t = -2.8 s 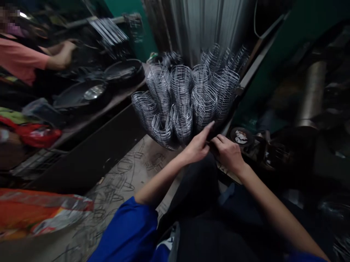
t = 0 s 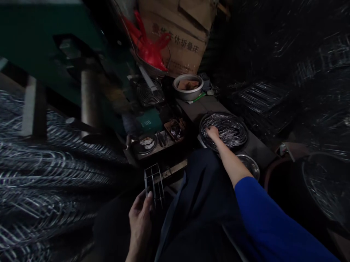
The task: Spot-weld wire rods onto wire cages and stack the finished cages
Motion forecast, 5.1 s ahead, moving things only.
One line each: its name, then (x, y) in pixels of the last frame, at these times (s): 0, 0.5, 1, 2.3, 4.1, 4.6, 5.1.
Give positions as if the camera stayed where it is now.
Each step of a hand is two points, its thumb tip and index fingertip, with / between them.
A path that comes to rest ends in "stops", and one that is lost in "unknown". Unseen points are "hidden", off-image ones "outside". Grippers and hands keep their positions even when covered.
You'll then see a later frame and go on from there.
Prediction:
wire cage: (155, 185) (133, 195) (124, 193) (119, 170) (122, 159) stops
long curved wire rod: hidden hidden (176, 130) (135, 159) (135, 145) hidden hidden
left hand: (152, 194)/(149, 189) (127, 202)/(131, 195) (118, 201)/(120, 191) (119, 174)/(117, 167) (117, 157)/(113, 152) (129, 160)/(122, 156) (126, 161)/(118, 156)
right hand: (207, 129)/(210, 125) (220, 110)/(224, 117) (187, 132)/(190, 134) (141, 152)/(155, 151) (147, 133)/(155, 133) (204, 130)/(207, 131) unknown

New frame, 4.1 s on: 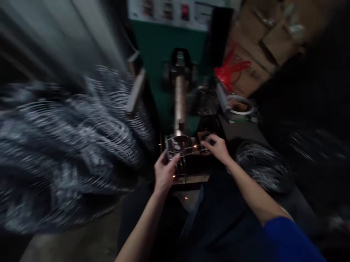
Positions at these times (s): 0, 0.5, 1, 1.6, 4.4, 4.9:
wire cage: (178, 156) (180, 154) (178, 154) (174, 171) hidden hidden
left hand: (180, 155)/(173, 147) (186, 162)/(178, 153) (183, 161)/(174, 152) (178, 183)/(169, 169) unknown
right hand: (204, 142)/(208, 144) (244, 158)/(247, 160) unknown

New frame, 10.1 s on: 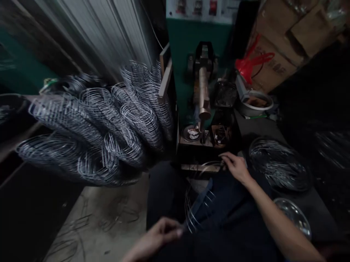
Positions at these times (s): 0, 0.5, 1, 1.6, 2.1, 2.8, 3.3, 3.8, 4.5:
wire cage: (201, 196) (204, 192) (209, 188) (212, 194) (212, 193) (210, 177) (210, 173) (210, 170) (210, 168)
right hand: (223, 156)/(219, 156) (218, 160)/(213, 158) (220, 152)/(215, 151) (220, 159)/(217, 161) (217, 155)/(213, 151) (210, 136)/(210, 137) (208, 133)/(208, 136) stops

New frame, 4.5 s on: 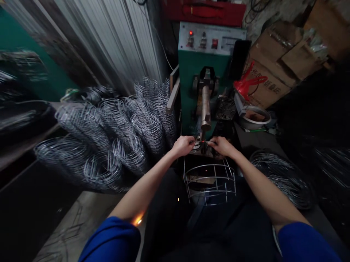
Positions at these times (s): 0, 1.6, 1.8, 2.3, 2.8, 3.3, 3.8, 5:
wire cage: (209, 177) (198, 166) (197, 164) (189, 156) (186, 146) (187, 145) (187, 141) (197, 183)
short wire piece: hidden hidden (237, 169) (206, 155) (202, 144) (204, 142) (205, 141) hidden
left hand: (194, 143)/(195, 146) (201, 178)/(187, 163) (200, 176)/(185, 161) (192, 166)/(176, 152) (189, 155)/(172, 142) (189, 153)/(173, 142) (189, 151)/(172, 138) (197, 190)/(193, 183)

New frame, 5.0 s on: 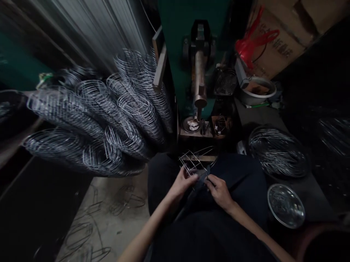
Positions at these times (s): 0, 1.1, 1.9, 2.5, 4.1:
wire cage: (196, 163) (187, 147) (184, 141) (183, 136) (182, 123)
short wire piece: hidden hidden (202, 135) (200, 130) (202, 120)
left hand: (195, 171)/(191, 164) (188, 157)/(178, 153) (186, 154)/(177, 147) (187, 148)/(177, 143) (184, 133)/(176, 128)
right hand: (206, 181)/(205, 186) (279, 191)/(284, 195) (206, 137)/(201, 136) (204, 135)/(198, 133) (203, 120)/(201, 120)

